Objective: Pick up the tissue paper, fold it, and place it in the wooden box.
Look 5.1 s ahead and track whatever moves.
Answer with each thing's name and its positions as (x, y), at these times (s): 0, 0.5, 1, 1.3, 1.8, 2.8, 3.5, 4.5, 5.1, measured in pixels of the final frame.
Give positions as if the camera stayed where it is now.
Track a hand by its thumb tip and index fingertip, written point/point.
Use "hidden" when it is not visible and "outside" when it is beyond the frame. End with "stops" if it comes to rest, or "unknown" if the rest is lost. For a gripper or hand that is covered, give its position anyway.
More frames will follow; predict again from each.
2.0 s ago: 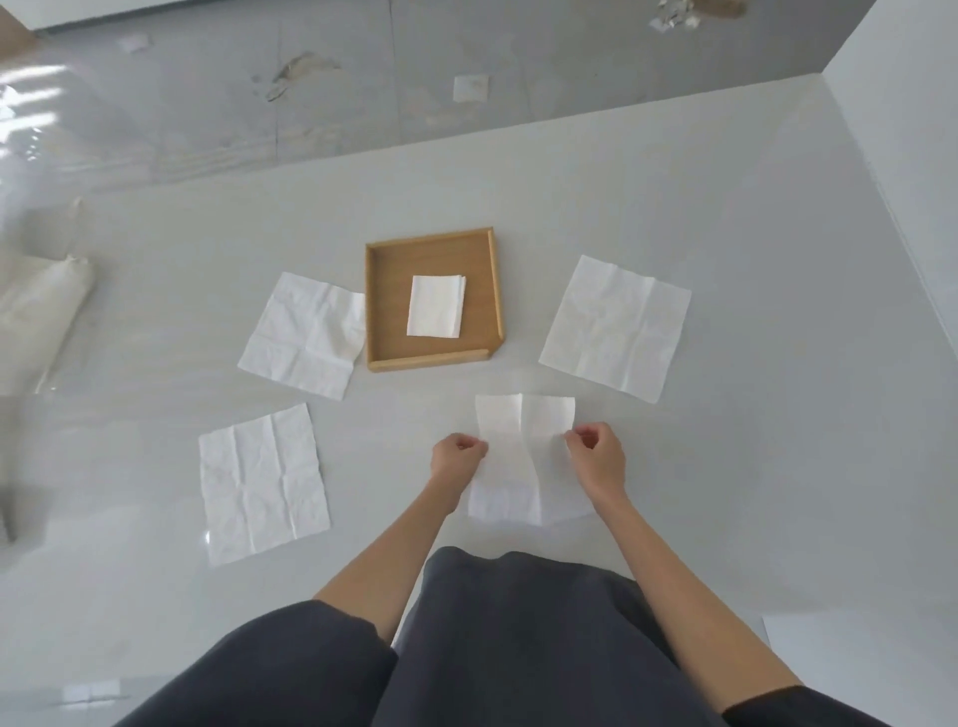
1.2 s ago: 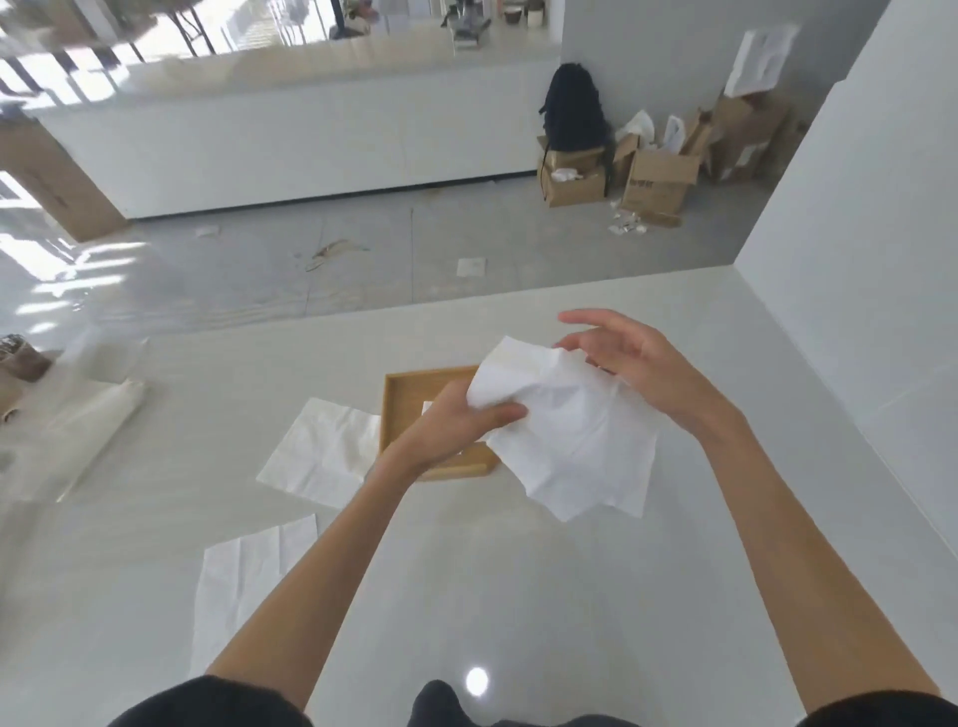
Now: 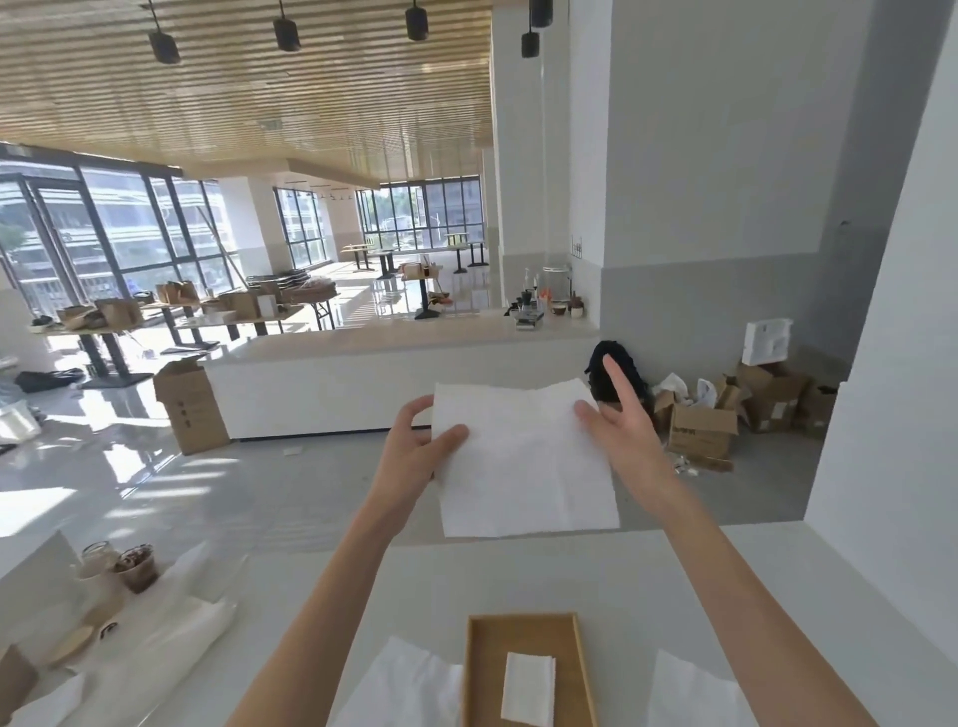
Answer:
white tissue paper: (524, 459) (469, 463) (468, 496) (495, 482) (482, 487) (497, 475) (500, 474) (492, 476) (486, 466)
left hand: (465, 427)/(442, 403) (403, 437)/(404, 428) (456, 475)/(455, 445) (461, 438)/(467, 447) (457, 439)/(463, 434) (460, 437)/(470, 435) (475, 458)/(451, 411) (469, 482)/(473, 454) (459, 476)/(464, 454)
right hand: (574, 406)/(601, 354) (533, 431)/(534, 418) (477, 432)/(471, 435) (525, 401)/(539, 360) (518, 443)/(529, 401) (523, 438)/(519, 424) (517, 437)/(522, 405) (516, 476)/(514, 432) (518, 465)/(508, 449)

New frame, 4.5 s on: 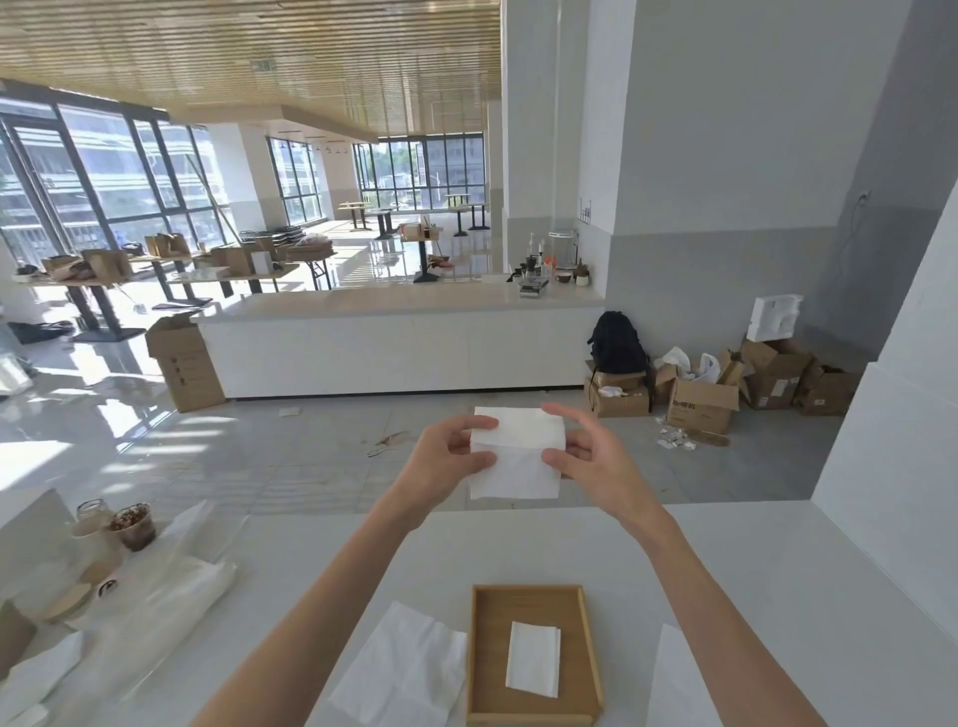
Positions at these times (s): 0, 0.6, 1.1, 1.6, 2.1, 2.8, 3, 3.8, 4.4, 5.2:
white tissue paper: (516, 453) (511, 442) (510, 429) (500, 431) (490, 443) (339, 429) (299, 430) (228, 447) (471, 566) (532, 641)
left hand: (491, 459)/(495, 428) (480, 451)/(487, 428) (470, 414)/(463, 432) (465, 435)/(469, 416) (459, 461)/(458, 427) (300, 429)/(309, 417) (260, 431)/(269, 414) (172, 508)/(216, 462) (448, 574)/(457, 572) (510, 664)/(514, 639)
right hand: (544, 454)/(543, 406) (546, 442)/(536, 425) (543, 411)/(537, 412) (533, 407)/(535, 374) (515, 432)/(512, 383) (368, 422)/(369, 374) (329, 419)/(333, 369) (258, 418)/(230, 458) (489, 560)/(486, 541) (543, 675)/(543, 682)

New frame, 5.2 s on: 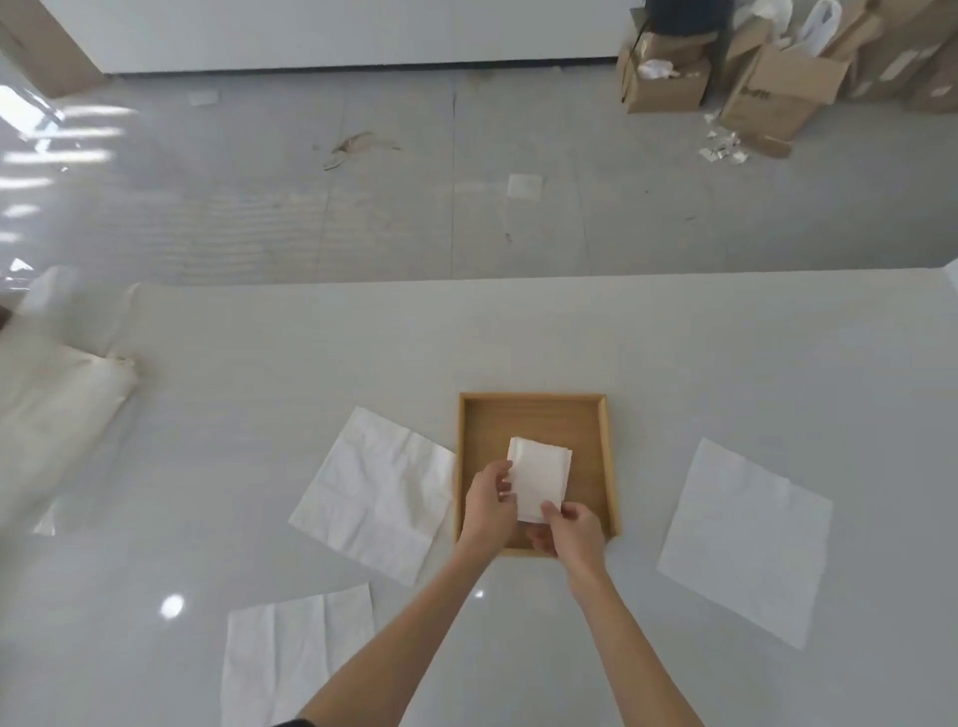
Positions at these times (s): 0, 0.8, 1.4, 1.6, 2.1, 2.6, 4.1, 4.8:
white tissue paper: (376, 493) (386, 496) (217, 552) (123, 530) (89, 517) (116, 447) outside hidden
left hand: (508, 501)/(514, 467) (337, 513)/(312, 500) (173, 537)/(157, 535) outside outside outside unknown
right hand: (548, 508)/(547, 509) (429, 538)/(436, 541) (291, 505)/(329, 433) (134, 514)/(157, 464) (22, 454)/(29, 422) (136, 484)/(117, 344) unknown

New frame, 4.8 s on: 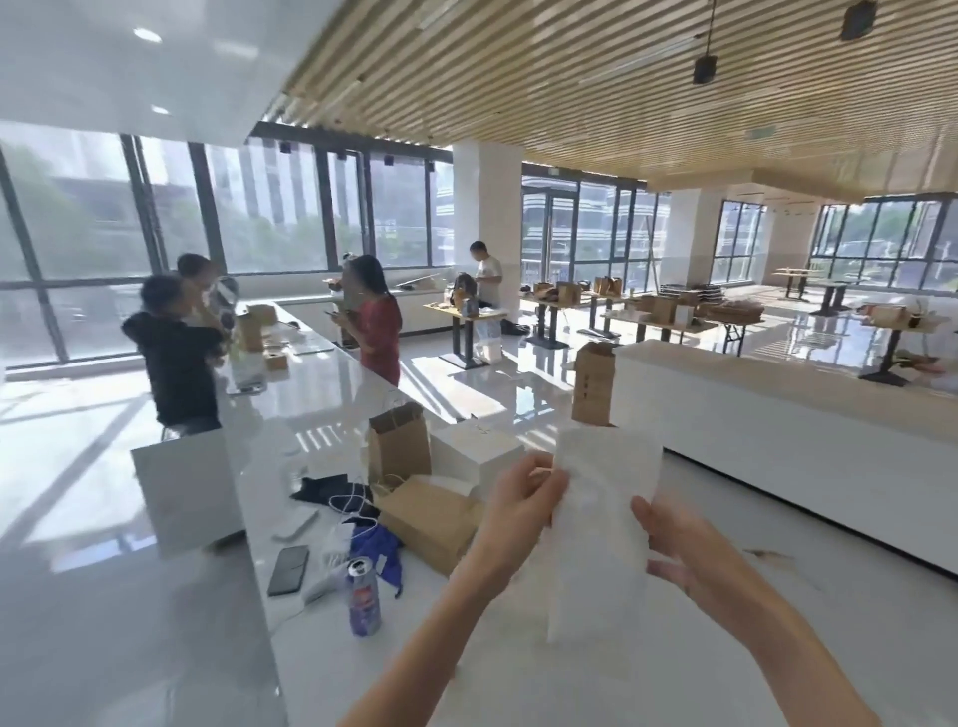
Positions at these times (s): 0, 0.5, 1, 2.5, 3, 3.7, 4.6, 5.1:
white tissue paper: (602, 529) (439, 470) (442, 481) (787, 459) outside outside outside outside
left hand: (561, 474)/(570, 477) (402, 433)/(405, 415) (364, 433)/(393, 435) (701, 389)/(742, 414) outside outside outside outside
right hand: (627, 494)/(604, 492) (467, 432)/(456, 420) (479, 423)/(453, 427) (843, 472)/(813, 456) outside outside outside outside

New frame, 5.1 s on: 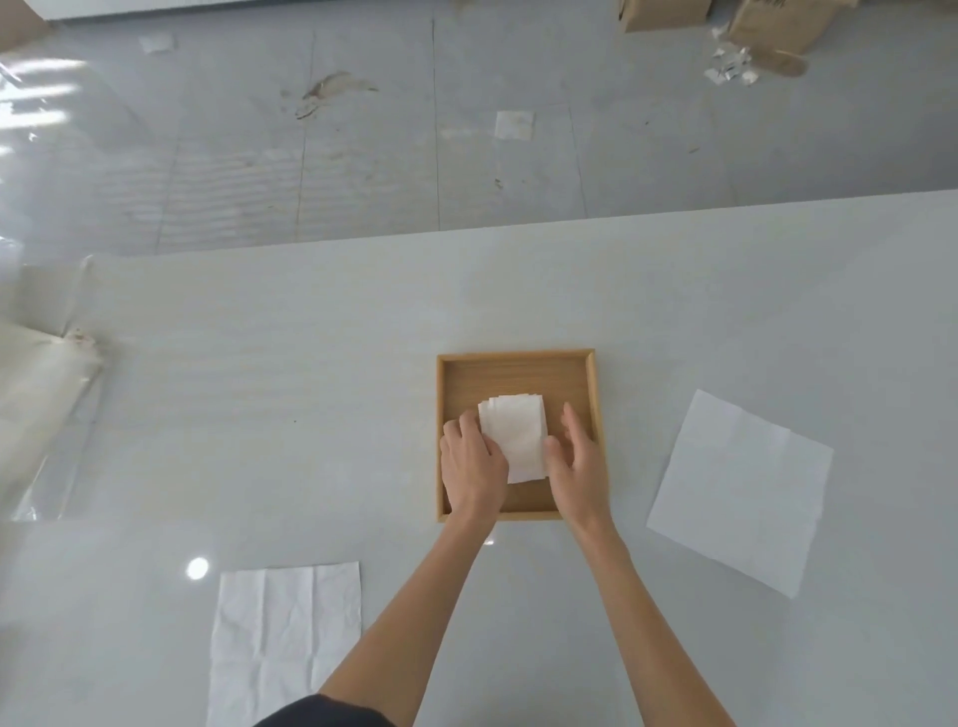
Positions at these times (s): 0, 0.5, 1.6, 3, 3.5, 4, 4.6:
white tissue paper: (742, 490) (767, 494) (857, 464) outside hidden hidden hidden
left hand: (477, 439)/(475, 419) (711, 440)/(721, 437) (848, 382)/(836, 382) (643, 637)/(533, 323) outside outside/(727, 622) unknown
right hand: (554, 436)/(569, 405) (813, 534)/(839, 540) (931, 481)/(843, 453) unknown

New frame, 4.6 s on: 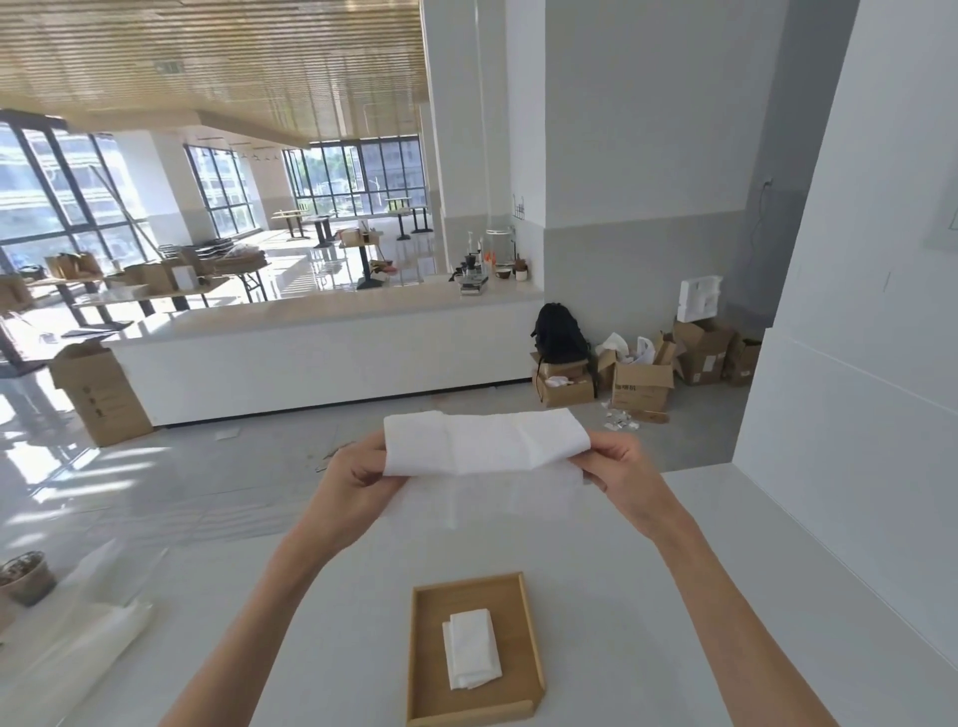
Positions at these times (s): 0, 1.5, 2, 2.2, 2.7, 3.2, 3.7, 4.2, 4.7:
white tissue paper: (485, 463) (498, 486) (495, 456) (500, 455) (496, 454) (513, 471) (503, 455) (499, 437) (508, 453)
left hand: (423, 460)/(449, 450) (507, 448)/(510, 455) (480, 418)/(499, 418) (466, 422)/(490, 422) (460, 432)/(483, 431) (453, 438)/(483, 439) (441, 423)/(466, 381) (473, 426)/(490, 416) (448, 434)/(473, 423)
right hand: (568, 453)/(544, 434) (474, 385)/(445, 378) (537, 421)/(524, 415) (551, 401)/(534, 400) (531, 427)/(528, 402) (537, 429)/(527, 428) (522, 415)/(524, 377) (524, 436)/(530, 384) (547, 437)/(528, 436)

